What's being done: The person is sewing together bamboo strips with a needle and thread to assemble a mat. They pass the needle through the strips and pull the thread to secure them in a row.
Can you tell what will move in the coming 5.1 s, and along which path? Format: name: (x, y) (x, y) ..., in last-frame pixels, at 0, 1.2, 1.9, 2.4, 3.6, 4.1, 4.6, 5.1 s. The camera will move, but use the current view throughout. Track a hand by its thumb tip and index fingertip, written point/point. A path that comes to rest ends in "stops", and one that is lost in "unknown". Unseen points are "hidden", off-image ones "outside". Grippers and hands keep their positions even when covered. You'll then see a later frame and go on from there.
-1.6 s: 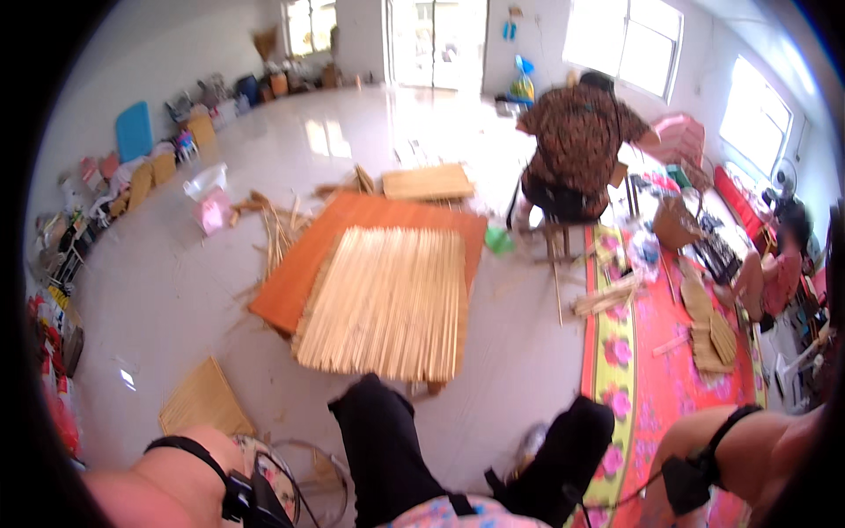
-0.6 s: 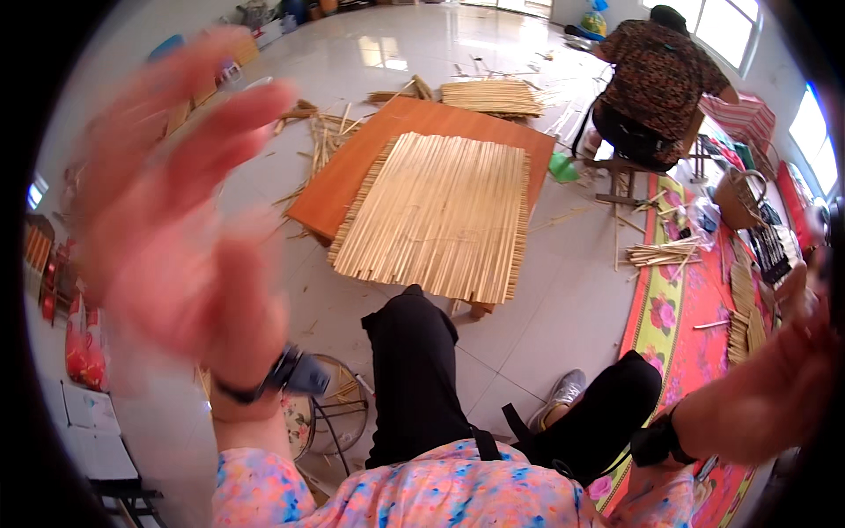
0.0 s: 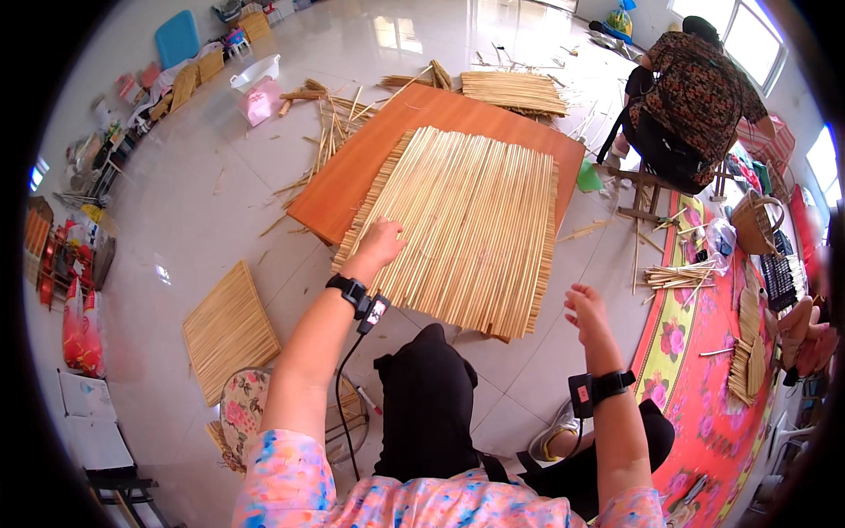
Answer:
bamboo strip mat: (456, 224) (478, 214) (567, 309) hidden hidden (701, 454) (677, 389) (642, 363)
needle with white thread: (407, 238) (400, 222) (382, 198) outside (157, 234) (586, 424) (628, 413) (625, 410)
left hand: (402, 242)/(398, 233) (400, 205)/(401, 208) (356, 231)/(374, 191) unknown
right hand: (567, 291)/(570, 285) (523, 279)/(523, 274) (565, 292)/(579, 274) (673, 444)/(694, 421) (649, 474)/(670, 458) (648, 474)/(671, 462) (625, 434)/(647, 424) (624, 436)/(639, 430)

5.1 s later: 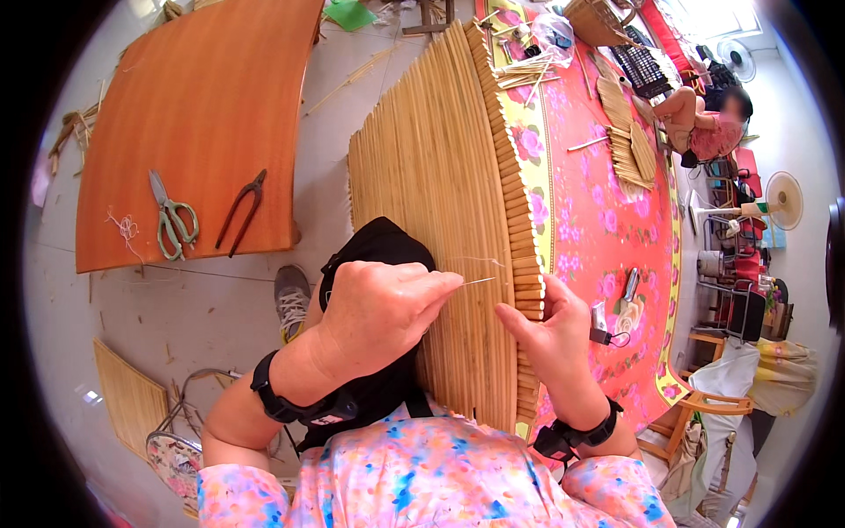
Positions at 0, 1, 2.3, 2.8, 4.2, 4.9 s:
bamboo strip mat: (446, 218) (441, 214) (443, 215) (443, 215) (446, 212) (446, 196)
needle with white thread: (475, 281) (477, 279) (476, 274) (475, 272) (453, 280) (391, 288)
left hand: (442, 291)/(451, 281) (443, 291)/(460, 279) (439, 294)/(455, 279) (437, 293)/(451, 279) (425, 283)/(441, 275) (371, 290)/(391, 282)
right hand: (499, 307)/(518, 288) (502, 310)/(508, 298) (499, 311)/(504, 293) (499, 309)/(503, 293) (483, 326)/(484, 279) (452, 371)/(448, 281)

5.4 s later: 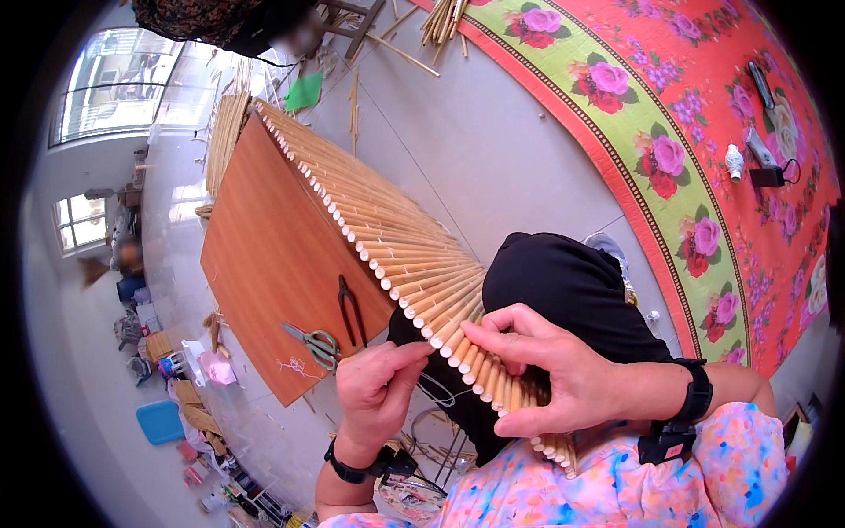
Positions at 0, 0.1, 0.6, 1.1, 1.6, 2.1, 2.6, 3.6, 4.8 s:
bamboo strip mat: (396, 253) (396, 255) (394, 258) (396, 257) (399, 255) (420, 285) (260, 392) (563, 224) (368, 250)
needle with white thread: (433, 359) (434, 360) (428, 358) (443, 382) (443, 393) (442, 403) (369, 505) (450, 389) hidden
left hand: (422, 358)/(427, 346) (424, 357)/(429, 348) (418, 366)/(419, 356) (432, 352)/(427, 346) (443, 347)/(430, 337) (421, 261)/(332, 221) (227, 419)/(153, 355) (572, 305)/(599, 269) (461, 301)/(462, 297)
right hand: (500, 430)/(465, 326) (495, 432)/(465, 328) (495, 432)/(465, 331) (497, 427)/(467, 326) (499, 422)/(470, 324) (476, 412)/(466, 306) (430, 521)/(362, 521) (599, 207)/(608, 152) (487, 290)/(493, 237)

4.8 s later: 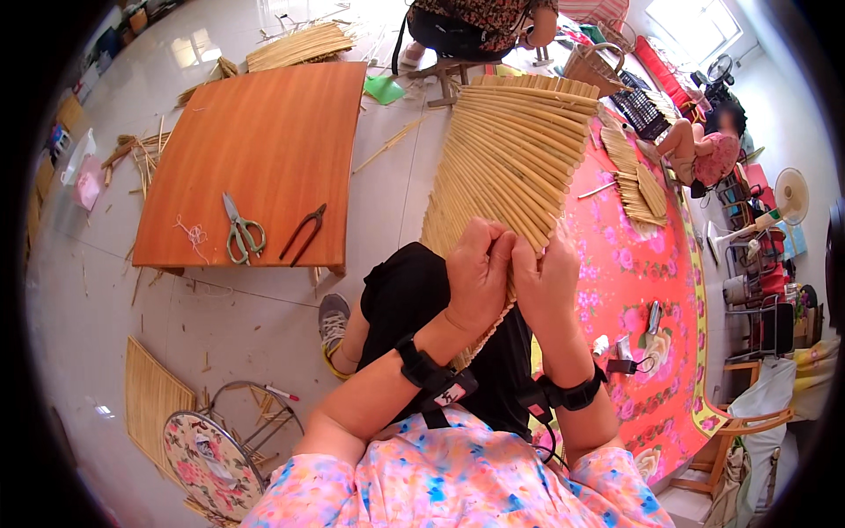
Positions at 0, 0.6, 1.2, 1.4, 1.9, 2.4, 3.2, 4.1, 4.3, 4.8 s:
bamboo strip mat: (499, 185) (497, 206) (496, 208) (496, 208) (497, 194) (481, 189) (490, 187) (494, 194) (492, 193) (486, 176)
needle with white thread: hidden (356, 194) (117, 175) (296, 225) (432, 194) (273, 150) (307, 158) (495, 237) (495, 237) (465, 240)
left hand: (508, 233)/(503, 235) (295, 151)/(317, 157) (100, 155)/(106, 153) (251, 172)/(256, 179) (417, 191)/(418, 184) (249, 136)/(266, 124) (273, 117)/(279, 119) (471, 249)/(480, 239) (470, 250)/(479, 241) (444, 245)/(455, 234)
right hand: (520, 237)/(531, 224) (511, 263)/(525, 213) (580, 244)/(585, 232) (516, 262)/(534, 238) (495, 270)/(530, 238) (469, 258)/(500, 242) (483, 250)/(509, 235) (518, 264)/(532, 254) (518, 265)/(531, 255) (475, 268)/(516, 232)

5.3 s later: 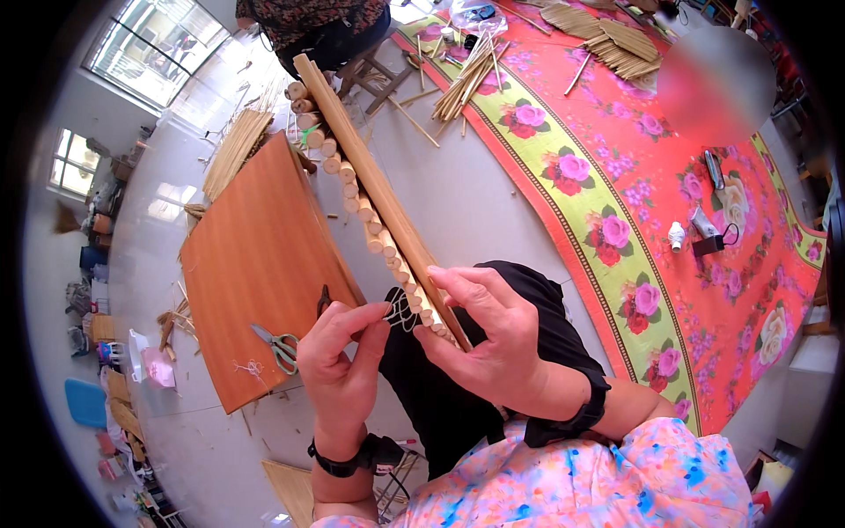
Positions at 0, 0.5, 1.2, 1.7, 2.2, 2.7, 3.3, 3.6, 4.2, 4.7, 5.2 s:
bamboo strip mat: (383, 218) (400, 209) (401, 218) (396, 219) (395, 220) (401, 216) (383, 216) (358, 208) (366, 211) (356, 204) (350, 209)
needle with white thread: (397, 306) (413, 291) (426, 286) (426, 285) (428, 285) (427, 286) (403, 298) hidden hidden hidden hidden
left hand: (384, 324)/(381, 307) (398, 314)/(400, 297) (411, 308)/(410, 295) (413, 310)/(408, 297) (415, 310)/(409, 297) (408, 310)/(405, 296) (384, 313)/(386, 298) (375, 312)/(375, 302) (356, 320)/(344, 325) (360, 324)/(341, 329) (351, 331)/(341, 331)
right hand: (425, 327)/(436, 268) (462, 306)/(461, 260) (479, 289)/(482, 281) (475, 289)/(478, 273) (475, 289)/(479, 273) (473, 293)/(476, 272) (422, 329)/(436, 277) (419, 335)/(428, 279) (415, 358)/(438, 303) (421, 351)/(420, 290) (422, 351)/(418, 287)

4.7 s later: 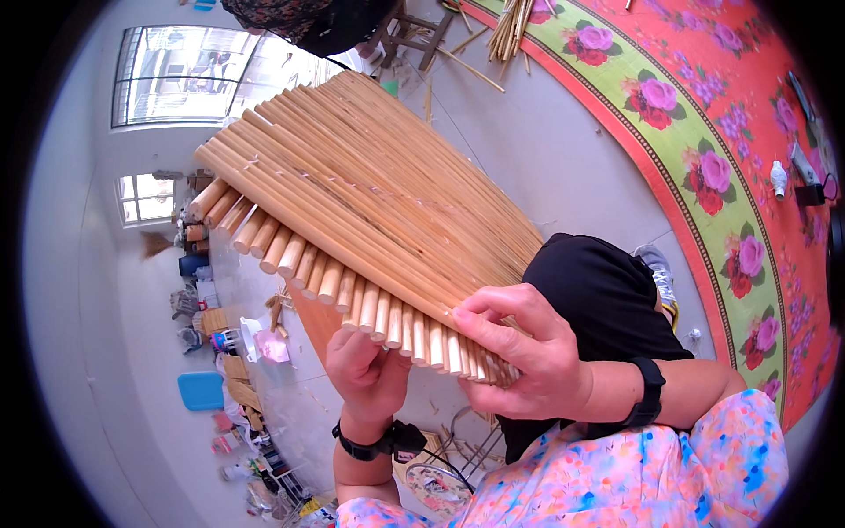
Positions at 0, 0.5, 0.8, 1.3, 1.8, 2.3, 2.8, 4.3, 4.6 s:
bamboo strip mat: (379, 222) (375, 227) (376, 225) (377, 225) (379, 224) (377, 226) (396, 219) (546, 140) (502, 268)
left hand: (414, 336)/(395, 342) (406, 343)/(394, 345) (409, 342)/(399, 341) (413, 331)/(398, 333) (417, 329)/(407, 336) (420, 327)/(403, 302) (373, 330)/(340, 291) (504, 291)/(484, 285) (591, 347)/(555, 295)
right hand: (473, 365)/(458, 315) (477, 364)/(456, 311) (479, 363)/(456, 308) (482, 363)/(458, 309) (479, 364)/(459, 304) (485, 358)/(461, 299) (486, 336)/(465, 285) (519, 168)/(520, 151) (530, 257)/(530, 187)

